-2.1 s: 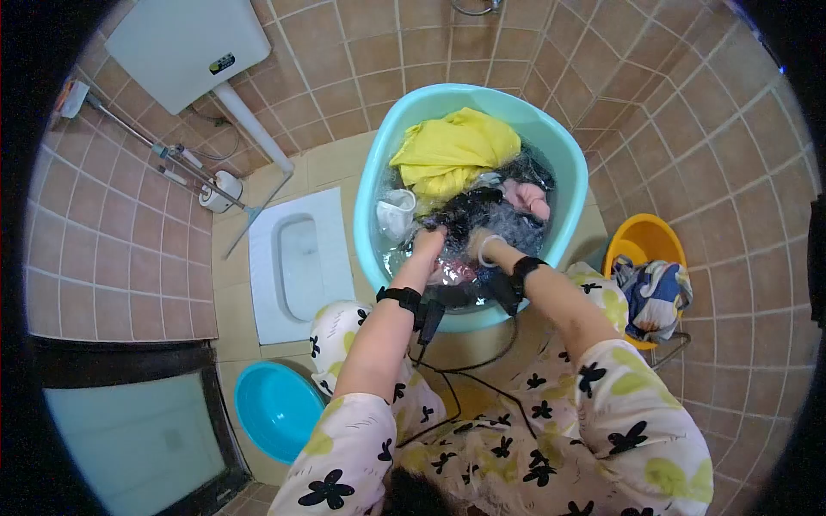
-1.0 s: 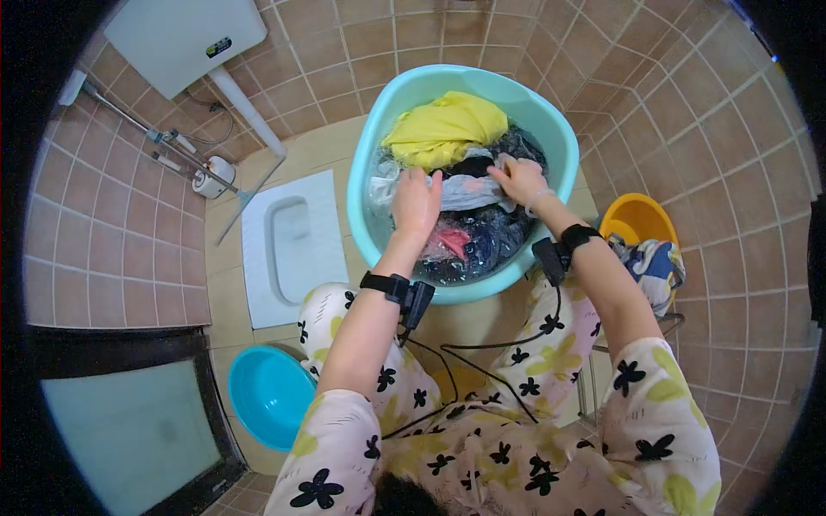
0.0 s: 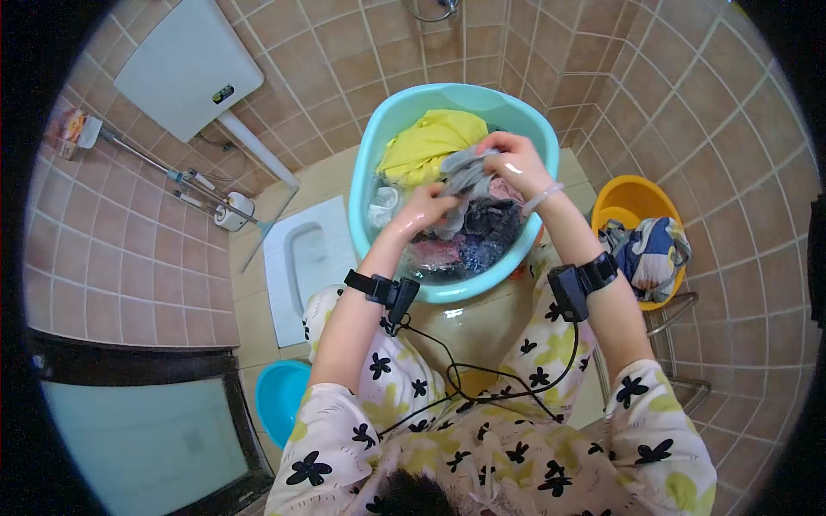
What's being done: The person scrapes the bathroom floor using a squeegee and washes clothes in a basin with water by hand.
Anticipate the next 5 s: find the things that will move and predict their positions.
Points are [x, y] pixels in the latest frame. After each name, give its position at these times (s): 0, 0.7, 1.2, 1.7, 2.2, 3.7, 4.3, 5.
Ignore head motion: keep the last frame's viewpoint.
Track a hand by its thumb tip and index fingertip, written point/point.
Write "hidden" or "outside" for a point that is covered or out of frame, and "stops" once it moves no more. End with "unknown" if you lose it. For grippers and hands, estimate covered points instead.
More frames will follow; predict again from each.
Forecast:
small gray garment: [462, 181] [448, 218] [432, 193] [415, 206] [419, 214] [279, 385] hidden hidden
light blue garment: hidden hidden hidden hidden hidden hidden [459, 163] [430, 74]
left hand: [458, 204]/[451, 197] [447, 210]/[439, 193] [411, 192]/[429, 194] [389, 192]/[418, 190] [440, 188]/[459, 187] [253, 374]/[258, 374] [391, 158]/[394, 173] [407, 129]/[433, 133]
right hand: [486, 162]/[481, 156] [451, 186]/[436, 192] [430, 181]/[431, 189] [405, 198]/[420, 172] [397, 277]/[409, 260] [456, 167]/[470, 162] [463, 128]/[461, 130] outside

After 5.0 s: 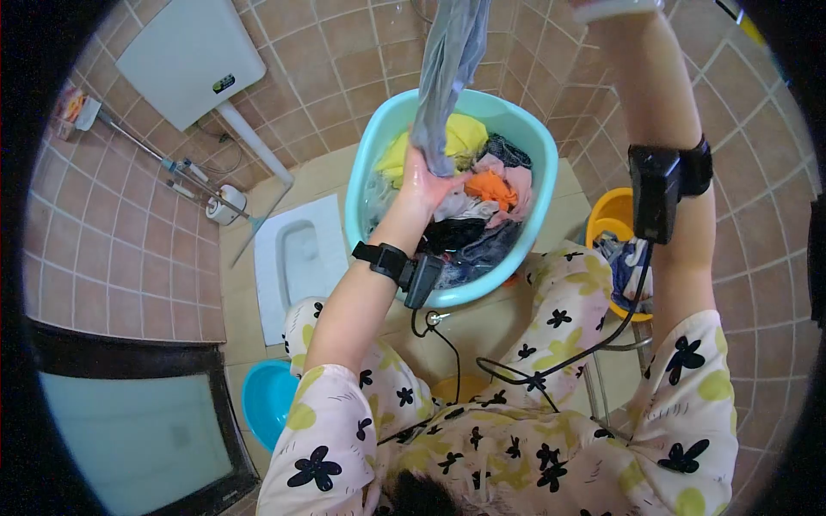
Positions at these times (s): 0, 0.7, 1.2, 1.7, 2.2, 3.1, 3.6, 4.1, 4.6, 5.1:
light blue garment: [447, 75] [432, 216] [437, 227] [423, 198] [430, 222] [439, 187] [447, 222] [437, 206] [450, 209] [454, 227]
left hand: [415, 129]/[439, 136] [408, 189]/[420, 191] [430, 241]/[418, 224] [407, 171]/[432, 183] [412, 194]/[420, 200] [442, 230]/[423, 191] [433, 222]/[427, 188] [411, 187]/[419, 193] [434, 191]/[451, 190] [469, 249]/[463, 216]
right hand: outside [437, 194]/[447, 192] [446, 244]/[450, 222] [402, 195]/[421, 176] [423, 194]/[439, 184] [426, 178]/[429, 165] [465, 205]/[439, 203] [446, 184]/[437, 190] [457, 177]/[446, 179] [468, 198]/[449, 196]

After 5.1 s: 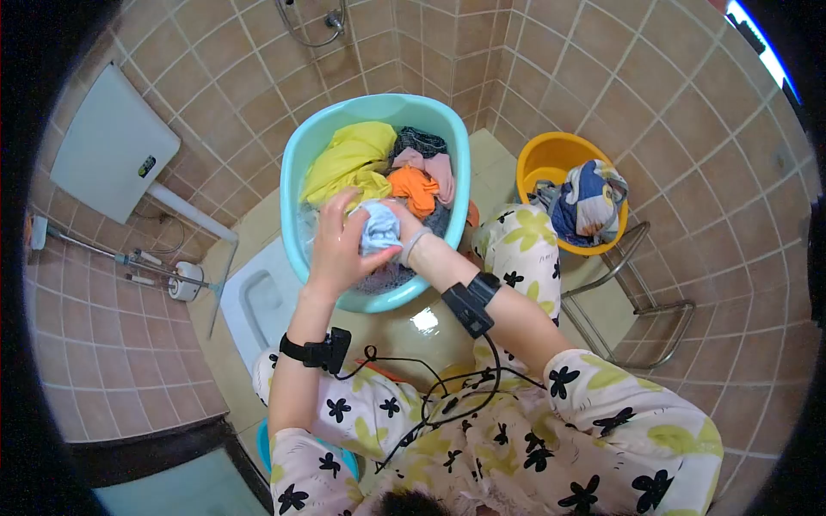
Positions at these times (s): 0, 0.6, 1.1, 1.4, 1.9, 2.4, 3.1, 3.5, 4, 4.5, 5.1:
light blue garment: [378, 228] [311, 249] [371, 264] [370, 251] [184, 348] [306, 447] stops
black and white striped garment: hidden hidden hidden hidden hidden [384, 204] [325, 129] [351, 197] [375, 247] [334, 208] [359, 210]
left hand: [390, 243]/[372, 215] [313, 209]/[322, 225] [399, 224]/[376, 236] [381, 216]/[377, 230] [173, 372]/[176, 356] [202, 407]/[212, 396] [341, 182]/[342, 171] [337, 191]/[326, 189] [370, 264]/[373, 255] [308, 194]/[348, 189] [338, 208]/[354, 209]
right hand: [383, 198]/[365, 202] [322, 236]/[320, 224] [379, 300]/[376, 297] [375, 286]/[370, 283] [406, 205]/[401, 199] [394, 164]/[390, 170] outside [358, 189]/[359, 164] [380, 250]/[374, 234] [326, 201]/[325, 190] [353, 184]/[365, 184]

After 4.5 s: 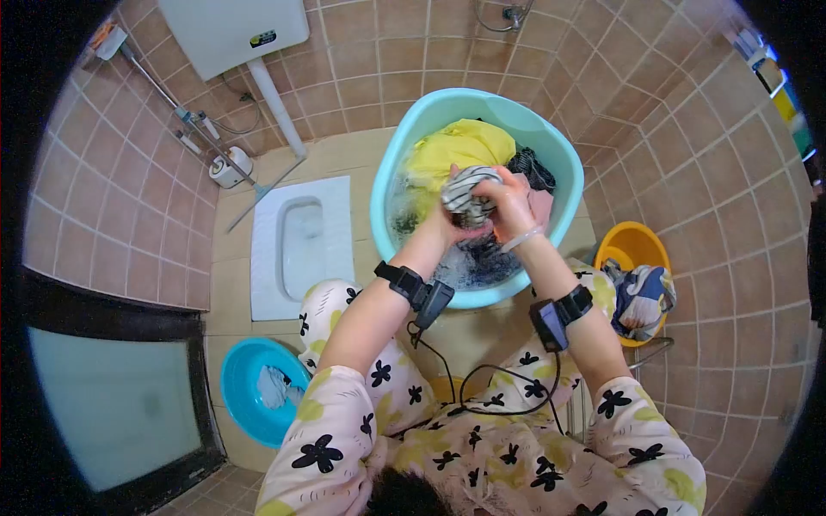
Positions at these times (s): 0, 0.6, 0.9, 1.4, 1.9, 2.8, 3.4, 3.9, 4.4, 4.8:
black and white striped garment: [469, 195] [472, 204] [477, 222] [448, 228] [434, 167] [467, 231] [453, 234] [469, 162] [471, 229] [471, 278]
left hand: [446, 165]/[481, 182] [458, 192]/[468, 201] [455, 211]/[436, 206] [442, 240]/[434, 228] [417, 133]/[445, 135] [438, 241]/[429, 201] [438, 243]/[432, 232] [483, 222]/[478, 191] [490, 203]/[484, 197] [473, 322]/[468, 307]
right hand: [477, 187]/[478, 176] [480, 178]/[485, 183] [517, 205]/[521, 178] [471, 238]/[473, 220] [427, 166]/[433, 156] [507, 207]/[514, 184] [473, 241]/[473, 236] [473, 139]/[471, 127] [508, 216]/[469, 217] [495, 238]/[467, 232]

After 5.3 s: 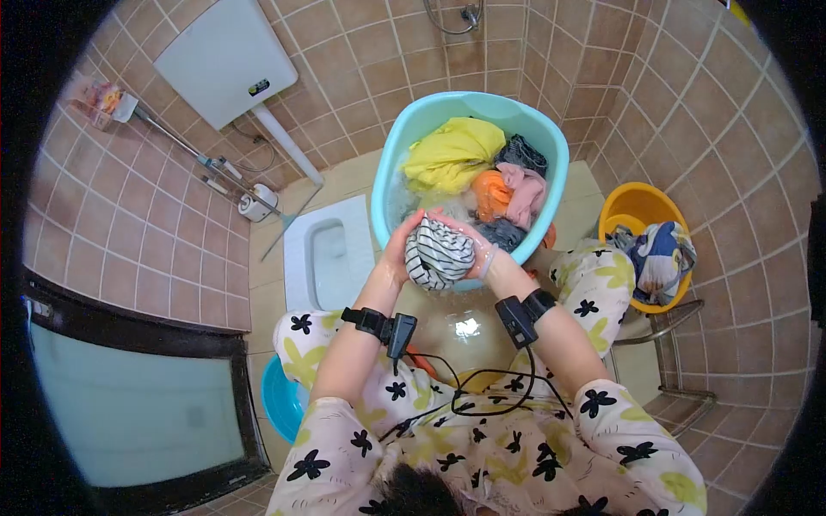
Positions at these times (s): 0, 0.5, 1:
black and white striped garment: [438, 252] [429, 218] [423, 201]
left hand: [422, 210]/[444, 213] [423, 190]/[410, 192] [401, 191]/[418, 186]
right hand: [436, 215]/[423, 231] [454, 187]/[415, 192] [426, 191]/[441, 179]

